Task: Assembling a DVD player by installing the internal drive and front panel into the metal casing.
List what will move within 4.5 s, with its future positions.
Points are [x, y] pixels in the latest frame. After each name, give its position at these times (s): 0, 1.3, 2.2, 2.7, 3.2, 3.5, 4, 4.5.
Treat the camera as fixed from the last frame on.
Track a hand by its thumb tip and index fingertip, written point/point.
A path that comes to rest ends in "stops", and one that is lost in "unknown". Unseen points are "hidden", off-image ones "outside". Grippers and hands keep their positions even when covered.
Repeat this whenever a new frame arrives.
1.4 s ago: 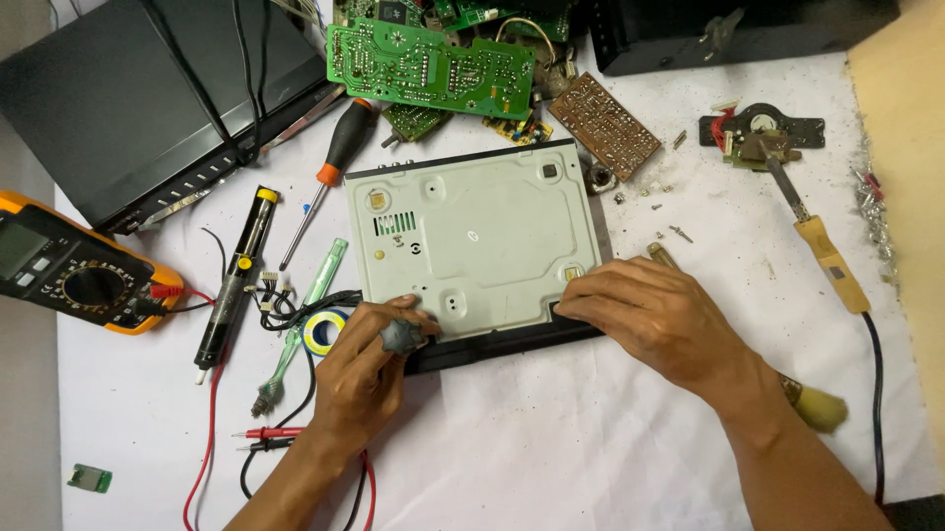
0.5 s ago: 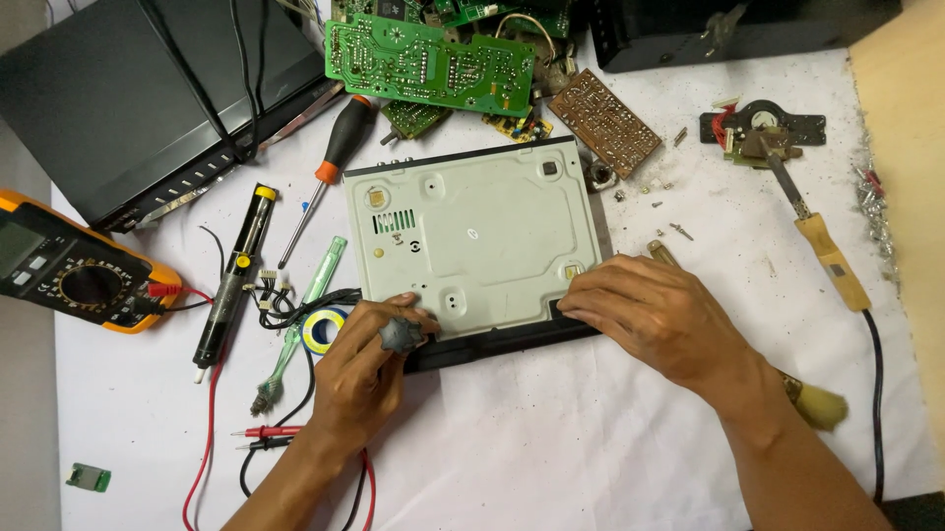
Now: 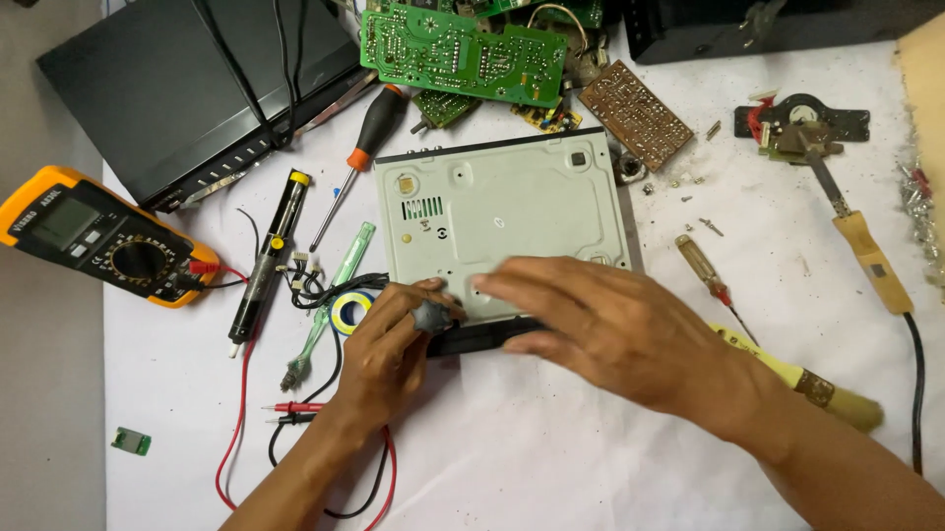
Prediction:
black-handled screwdriver: [433, 316] hidden [639, 273] [643, 292] [629, 286] [627, 288] [606, 295] [603, 293]
left hand: [424, 318]/[444, 319] [437, 335]/[437, 343] [470, 338]/[488, 304] [545, 322]/[588, 303] [535, 315]/[585, 299] [540, 315]/[585, 298] [540, 317]/[585, 299] [584, 312]/[597, 281]
right hand: [510, 335]/[486, 283] [406, 379]/[424, 310] [620, 305]/[623, 261] [633, 312]/[640, 267] [621, 307]/[621, 265] [623, 307]/[623, 269] [659, 314]/[599, 295] [554, 308]/[641, 300]

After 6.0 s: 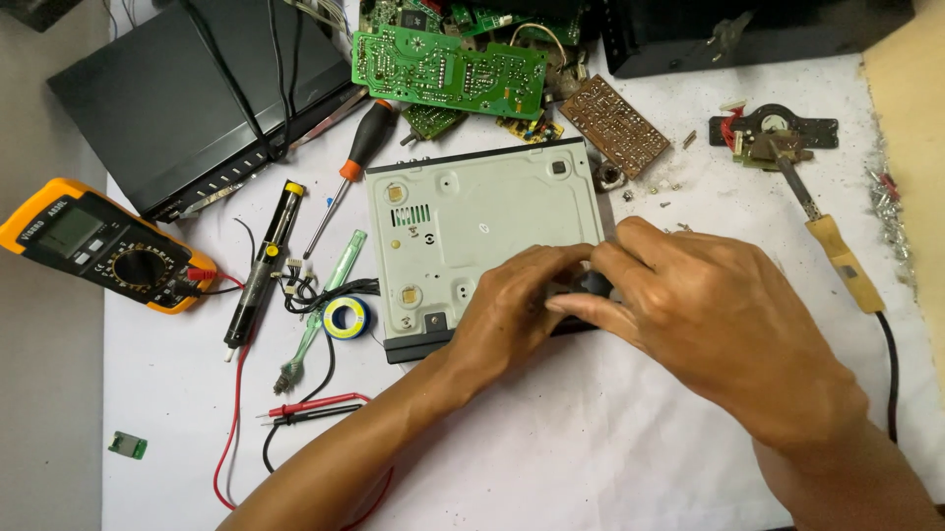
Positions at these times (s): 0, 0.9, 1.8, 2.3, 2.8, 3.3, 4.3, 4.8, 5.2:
DVD player chassis: [487, 243] [487, 243] [487, 243] [487, 243] [497, 255] [509, 256] [503, 168] [513, 269] [514, 256]
black-handled screwdriver: [595, 283] [597, 291] [603, 303] [725, 295] hidden hidden [684, 307] stops
bundled black power cord: [326, 295] [326, 295] [326, 295] [326, 295] [326, 295] [326, 295] [326, 295] [326, 295] [354, 310]
left hand: [574, 294]/[591, 257] [581, 302]/[592, 279] [577, 305]/[589, 267] [427, 368]/[390, 296] [432, 365]/[405, 293] [421, 364]/[385, 288] [340, 180]/[336, 158] [388, 248]/[374, 231] [374, 306]/[371, 246]
right hand: [559, 307]/[614, 266] [541, 330]/[640, 300] [629, 321]/[589, 269] [741, 324]/[768, 290] [625, 355]/[639, 283] [614, 337]/[625, 269] [617, 121]/[647, 104] [588, 188]/[607, 205] [576, 211]/[608, 173]

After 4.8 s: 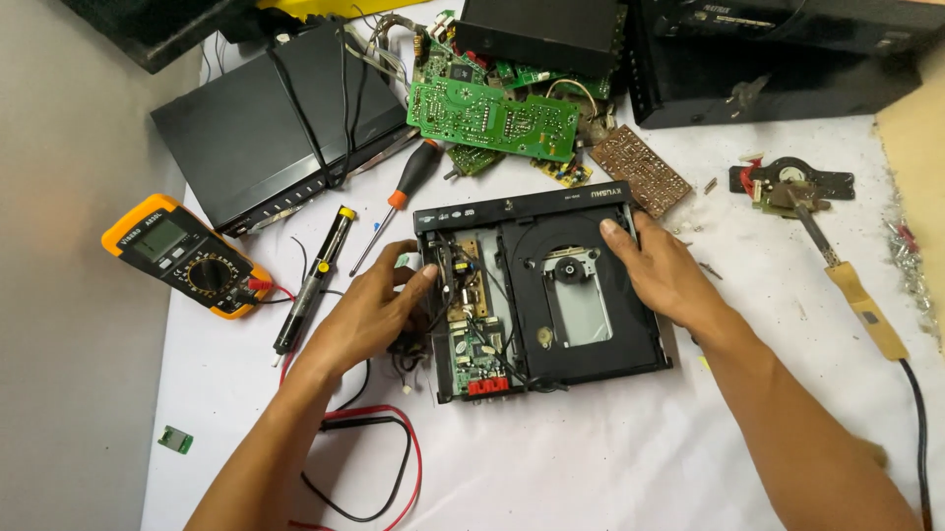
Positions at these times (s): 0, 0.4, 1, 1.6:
bundled black power cord: [409, 339] [394, 321] [390, 303] [377, 293]
left hand: [431, 266]/[415, 251] [416, 317]/[416, 264] [412, 309]/[425, 283] [394, 286]/[404, 283]
right hand: [612, 222]/[629, 239] [600, 242]/[631, 210] [520, 364]/[517, 314] [493, 361]/[473, 303]

